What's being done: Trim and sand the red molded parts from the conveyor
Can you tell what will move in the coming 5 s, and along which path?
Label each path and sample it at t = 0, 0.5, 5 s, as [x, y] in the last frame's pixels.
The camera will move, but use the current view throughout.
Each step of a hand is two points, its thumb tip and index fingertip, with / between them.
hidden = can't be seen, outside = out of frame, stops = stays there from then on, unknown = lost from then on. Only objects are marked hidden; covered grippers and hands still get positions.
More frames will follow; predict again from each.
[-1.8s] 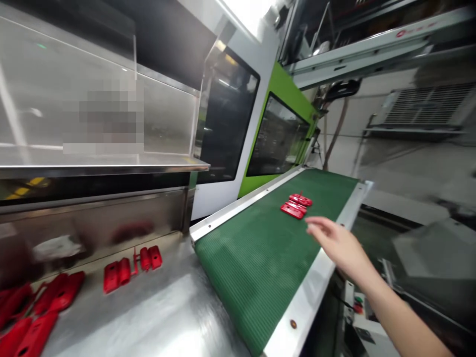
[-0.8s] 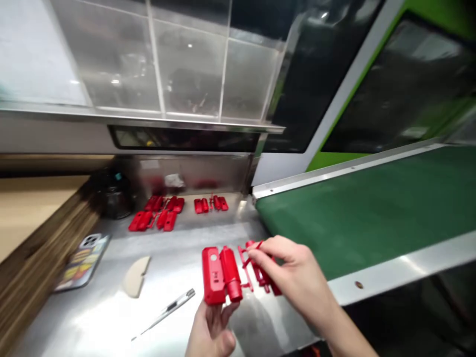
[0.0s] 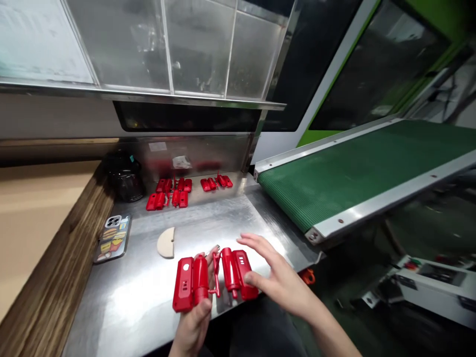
red molded plastic part: [190, 283] [202, 275] [224, 324]
red molded plastic part: [239, 274] [250, 273] [252, 244]
thin red plastic runner: [216, 275] [227, 268] hidden
left hand: [206, 292]/[209, 252] [213, 284]/[217, 251] outside/[243, 317]
right hand: [239, 275]/[235, 244] [255, 314]/[250, 242] [221, 315]/[207, 323]

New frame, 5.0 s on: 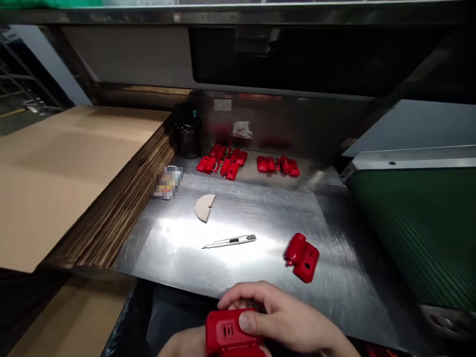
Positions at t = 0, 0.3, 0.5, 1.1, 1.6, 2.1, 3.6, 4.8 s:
red molded plastic part: [234, 334] [230, 301] [215, 308] [195, 316] [207, 331] [226, 332] [203, 340] [235, 336]
silver utility knife: [231, 241] [231, 241] [231, 241] [231, 241] [240, 251] [255, 293] [289, 261] [283, 310]
left hand: outside/[259, 330] outside/[205, 280] [234, 344]/[206, 265] outside/[185, 270] outside/[198, 283] outside/[225, 287] [169, 330]/[220, 288] [216, 352]/[238, 281]
right hand: [233, 322]/[216, 309] [236, 287]/[223, 276] [220, 295]/[206, 282] [220, 254]/[214, 261] [239, 250]/[234, 253] [248, 280]/[238, 269] [278, 249]/[270, 245] [280, 298]/[263, 296]

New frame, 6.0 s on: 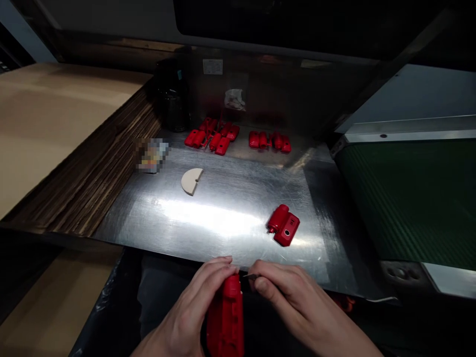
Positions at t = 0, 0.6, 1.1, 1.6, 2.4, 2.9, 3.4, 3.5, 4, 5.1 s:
red molded plastic part: [226, 317] [228, 324] [229, 324] [227, 328] [227, 324] [226, 315] [182, 276] [173, 270] [144, 253] [156, 234]
silver utility knife: [251, 277] [244, 292] [241, 291] [239, 295] [242, 291] [252, 269] [228, 210] [230, 211] [235, 217] [235, 217]
beige half-round sanding pad: [191, 180] [191, 180] [191, 180] [191, 180] [191, 180] [191, 180] [191, 180] [191, 180] [185, 167] [193, 240]
left hand: outside/[232, 268] outside/[230, 272] outside/[227, 271] outside/[225, 275] outside/[229, 271] outside/[235, 270] [144, 291]/[191, 239] [121, 276]/[183, 239] [114, 276]/[143, 231] [169, 245]/[143, 213]
right hand: [251, 273]/[256, 301] [246, 289]/[243, 309] [243, 289]/[241, 313] [241, 295]/[237, 315] [243, 287]/[239, 312] [236, 281]/[246, 289] [232, 212]/[228, 199] [219, 197]/[210, 185] [185, 168]/[189, 181] [190, 242]/[188, 248]

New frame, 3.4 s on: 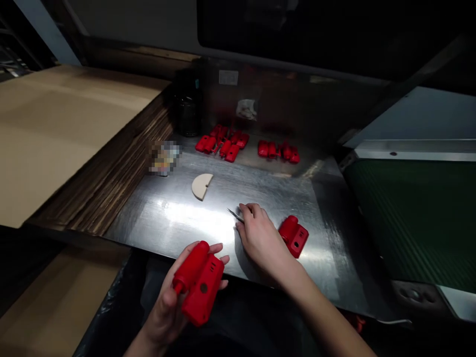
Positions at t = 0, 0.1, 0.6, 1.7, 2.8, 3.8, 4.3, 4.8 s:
red molded plastic part: [199, 283] [189, 276] [161, 257] [171, 238] [166, 239] [170, 205] stops
red molded plastic part: [294, 236] [294, 236] [294, 236] [294, 236] [294, 236] [294, 236] [295, 234] [209, 269]
silver utility knife: [239, 218] [241, 219] [246, 225] stops
beige half-round sanding pad: [201, 185] [201, 185] [198, 171] [206, 243] [201, 226] [251, 187] stops
left hand: [164, 296]/[205, 245] [138, 278]/[197, 245] [132, 279]/[157, 233] [184, 250]/[157, 216] [163, 250]/[154, 219] [139, 239]/[128, 224] unknown
right hand: [243, 220]/[238, 206] [231, 205]/[222, 191] [199, 173]/[202, 186] [204, 249]/[202, 255] [202, 234]/[201, 232] [171, 216]/[174, 221] [293, 255]/[307, 222] [236, 237]/[238, 212]

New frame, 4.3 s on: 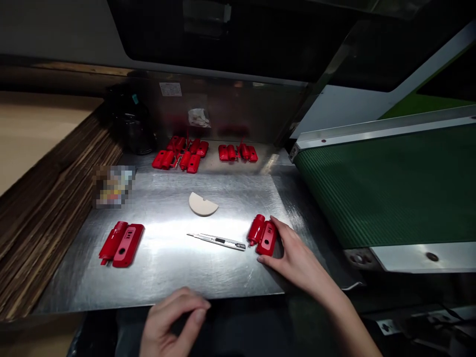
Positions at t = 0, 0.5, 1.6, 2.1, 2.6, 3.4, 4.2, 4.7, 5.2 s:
red molded plastic part: [263, 234] [171, 317] [207, 341] outside outside outside outside outside outside
silver utility knife: [218, 241] [218, 241] [248, 277] [218, 331] [219, 328] [220, 337] [221, 336] [222, 335] [211, 334]
right hand: [265, 256]/[271, 218] [203, 260]/[203, 230] [248, 278]/[240, 289] [222, 322]/[240, 352] [224, 320]/[233, 354] [223, 335]/outside [226, 330]/[213, 325] [227, 325]/[237, 354] [220, 329]/outside

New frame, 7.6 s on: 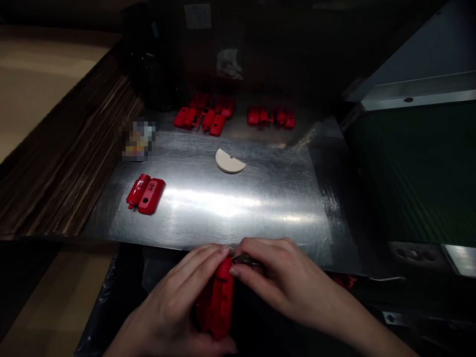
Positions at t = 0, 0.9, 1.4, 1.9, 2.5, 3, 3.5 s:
red molded plastic part: [216, 297] [187, 244] [182, 224] [178, 229] [176, 229] [159, 232] [183, 259]
silver utility knife: [245, 260] [287, 206] stops
beige half-round sanding pad: [230, 163] [222, 158] [227, 231] [220, 246] [212, 244] [237, 166] [234, 167]
left hand: [231, 337]/[223, 253] [164, 263]/[181, 215] [194, 240]/[170, 200] [198, 244]/[169, 202] [192, 243]/[169, 204] [132, 244]/[161, 206] [162, 295]/[173, 220]
right hand: [232, 268]/[238, 276] [224, 166]/[227, 159] [216, 245]/[212, 242] [216, 246]/[212, 244] [209, 247]/[206, 242] [230, 175]/[234, 179] [191, 252]/[177, 264]

